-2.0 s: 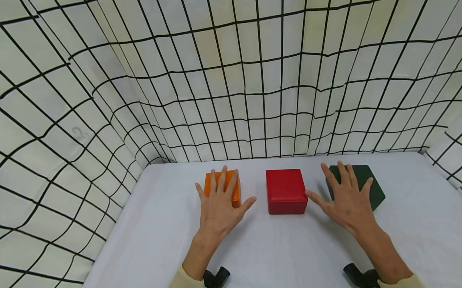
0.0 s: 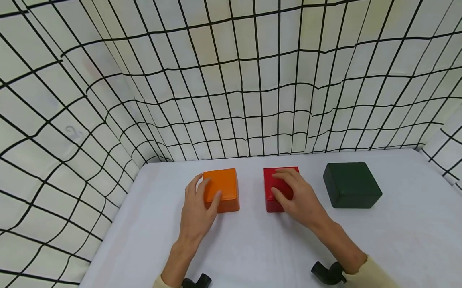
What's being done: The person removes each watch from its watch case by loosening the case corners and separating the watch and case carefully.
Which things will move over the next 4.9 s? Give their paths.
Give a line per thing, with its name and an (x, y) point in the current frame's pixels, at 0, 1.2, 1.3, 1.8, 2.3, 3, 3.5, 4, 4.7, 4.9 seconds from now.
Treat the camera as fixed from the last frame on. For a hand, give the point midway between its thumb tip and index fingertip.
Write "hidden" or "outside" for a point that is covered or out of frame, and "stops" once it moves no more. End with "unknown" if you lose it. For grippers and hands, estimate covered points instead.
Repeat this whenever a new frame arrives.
left hand: (207, 186) (203, 188) (203, 189) (202, 191) stops
right hand: (263, 185) (230, 183) (229, 183) (225, 183) (219, 187) (217, 188) (216, 188) (216, 187) (217, 180) (217, 178)

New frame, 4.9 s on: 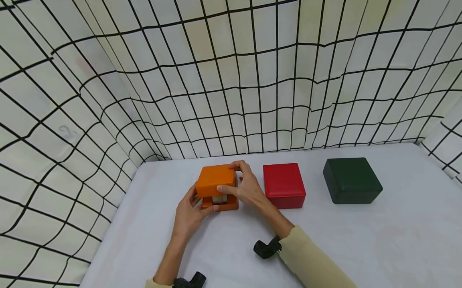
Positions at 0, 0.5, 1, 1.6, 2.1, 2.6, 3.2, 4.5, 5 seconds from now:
right hand: (216, 176) (215, 171) (214, 169) (213, 170) (207, 170) (206, 164) (206, 159) (212, 151) (222, 161)

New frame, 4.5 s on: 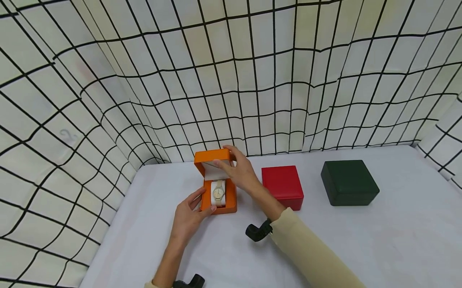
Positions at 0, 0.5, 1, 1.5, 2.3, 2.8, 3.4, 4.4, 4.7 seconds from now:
left hand: (202, 197) (202, 197) (203, 196) (202, 196) (201, 196) (199, 196) (199, 183) (203, 185) (203, 186)
right hand: (211, 153) (221, 164) (212, 186) (210, 191) (208, 191) (207, 188) (205, 187) (204, 191) (204, 191)

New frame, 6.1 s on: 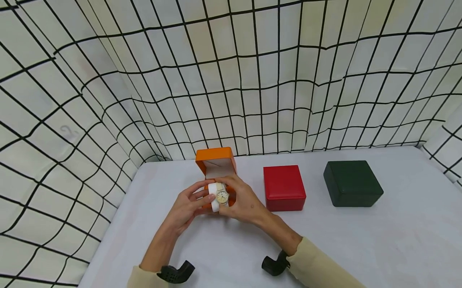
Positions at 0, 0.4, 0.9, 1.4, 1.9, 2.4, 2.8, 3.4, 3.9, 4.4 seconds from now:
white watch cushion: (215, 197) (214, 198) (214, 198) (214, 198) (214, 197) (215, 197) (215, 195) (213, 192) (211, 189) (210, 187)
left hand: (205, 188) (204, 189) (204, 190) (204, 189) (204, 188) (204, 188) (204, 187) (202, 184) (201, 182) (198, 179)
right hand: (207, 193) (208, 193) (208, 193) (209, 192) (210, 192) (210, 191) (210, 190) (209, 188) (210, 187) (214, 187)

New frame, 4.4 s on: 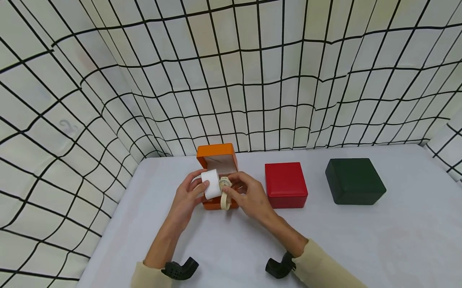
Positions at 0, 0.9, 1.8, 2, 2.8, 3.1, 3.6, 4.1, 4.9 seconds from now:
cream wristwatch: (225, 193) (223, 206) (219, 224) (218, 227) (217, 231) stops
right hand: (215, 184) (212, 195) (210, 213) (209, 215) (209, 221) (208, 223) (210, 223) (210, 221) (214, 199)

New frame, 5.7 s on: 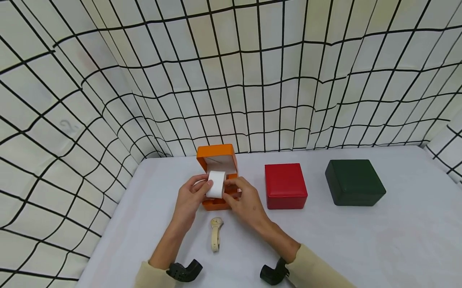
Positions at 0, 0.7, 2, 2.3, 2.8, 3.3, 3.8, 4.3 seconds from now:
left hand: (202, 178) (205, 180) (207, 185) (207, 187) (207, 188) stops

